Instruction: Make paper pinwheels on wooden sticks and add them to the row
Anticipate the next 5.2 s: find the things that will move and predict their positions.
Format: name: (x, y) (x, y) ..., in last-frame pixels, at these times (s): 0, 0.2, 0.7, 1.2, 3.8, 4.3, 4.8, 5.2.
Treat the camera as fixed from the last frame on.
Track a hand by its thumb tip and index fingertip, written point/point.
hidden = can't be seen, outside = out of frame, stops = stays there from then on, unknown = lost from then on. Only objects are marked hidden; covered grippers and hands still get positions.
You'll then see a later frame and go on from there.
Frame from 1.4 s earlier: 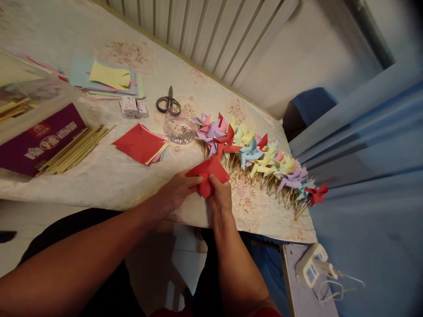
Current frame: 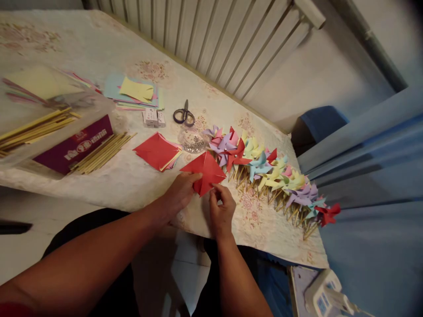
red paper pinwheel: (204, 173) (205, 173) (209, 175) (210, 177) (209, 177) (211, 187) (212, 193) (219, 188)
left hand: (204, 175)/(201, 178) (204, 176)/(199, 180) (209, 180)/(206, 186) stops

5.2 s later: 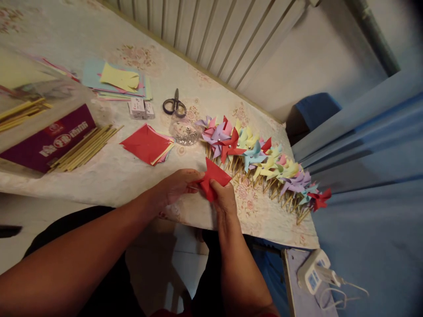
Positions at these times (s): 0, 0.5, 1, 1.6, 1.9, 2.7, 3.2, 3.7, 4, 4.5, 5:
red paper pinwheel: (213, 180) (212, 176) (208, 177) (198, 166) (198, 168) (203, 172) (203, 173) (203, 173) (203, 173) (205, 178) (206, 187)
left hand: (205, 175)/(205, 179) (211, 180)/(211, 177) (209, 179)/(209, 177) (197, 166)/(197, 166) (198, 169)/(193, 173) (202, 175)/(201, 177) (203, 175)/(202, 178) (203, 175)/(202, 178) (204, 175)/(202, 178) (204, 178)/(204, 178) unknown
right hand: (210, 179)/(211, 173) (211, 176)/(213, 172) (208, 177)/(210, 172) (210, 184)/(209, 178) (205, 184)/(201, 177) (206, 177)/(205, 184) (207, 178)/(206, 185) (205, 179)/(205, 187) (204, 179)/(204, 186) (222, 174)/(218, 178) (204, 186)/(207, 187)

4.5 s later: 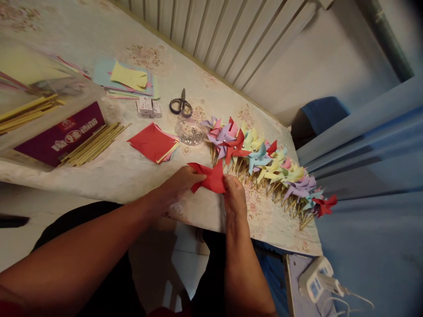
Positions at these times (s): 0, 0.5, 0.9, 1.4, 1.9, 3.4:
red paper pinwheel: (210, 178) (210, 187) (212, 184) (216, 179) (212, 178) (206, 170)
right hand: (227, 175)/(222, 178) (208, 186)/(210, 187) (211, 183)/(212, 183) (216, 177)/(217, 174) (212, 177)/(213, 175) (209, 177)/(207, 183)

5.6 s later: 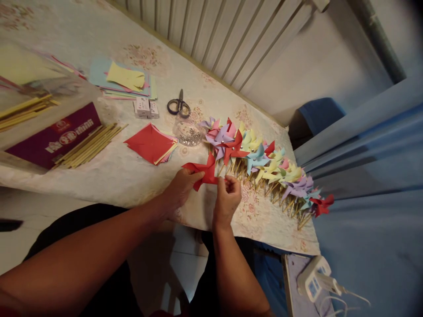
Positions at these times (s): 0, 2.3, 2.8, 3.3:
red paper pinwheel: (205, 173) (181, 166) (181, 166) (187, 164)
left hand: (207, 173)/(205, 178) (185, 166)/(181, 171) stops
right hand: (222, 178)/(224, 178) (186, 133)/(184, 134) (187, 129)/(184, 130) (208, 163)/(208, 165)

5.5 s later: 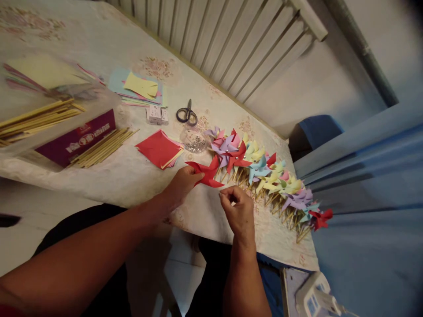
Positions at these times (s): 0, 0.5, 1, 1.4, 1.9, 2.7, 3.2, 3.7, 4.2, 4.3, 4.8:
red paper pinwheel: (206, 173) (209, 177) (210, 178) (210, 178) (210, 179) (208, 180) (207, 181) (207, 181) (209, 182) stops
small metal pin: (220, 192) (210, 180) (210, 180) (210, 181) (209, 182) hidden hidden hidden (207, 183) stops
left hand: (206, 175)/(199, 179) (210, 178)/(202, 182) (211, 179)/(203, 182) (210, 179)/(204, 183) (206, 180)/(201, 184) (203, 182)/(199, 187) stops
right hand: (224, 195)/(221, 198) (213, 182)/(210, 186) (212, 181)/(210, 186) (212, 182)/(210, 186) (212, 182)/(209, 188) (211, 184)/(208, 189) (210, 184)/(206, 190) (209, 184)/(207, 188) (206, 184)/(207, 184) stops

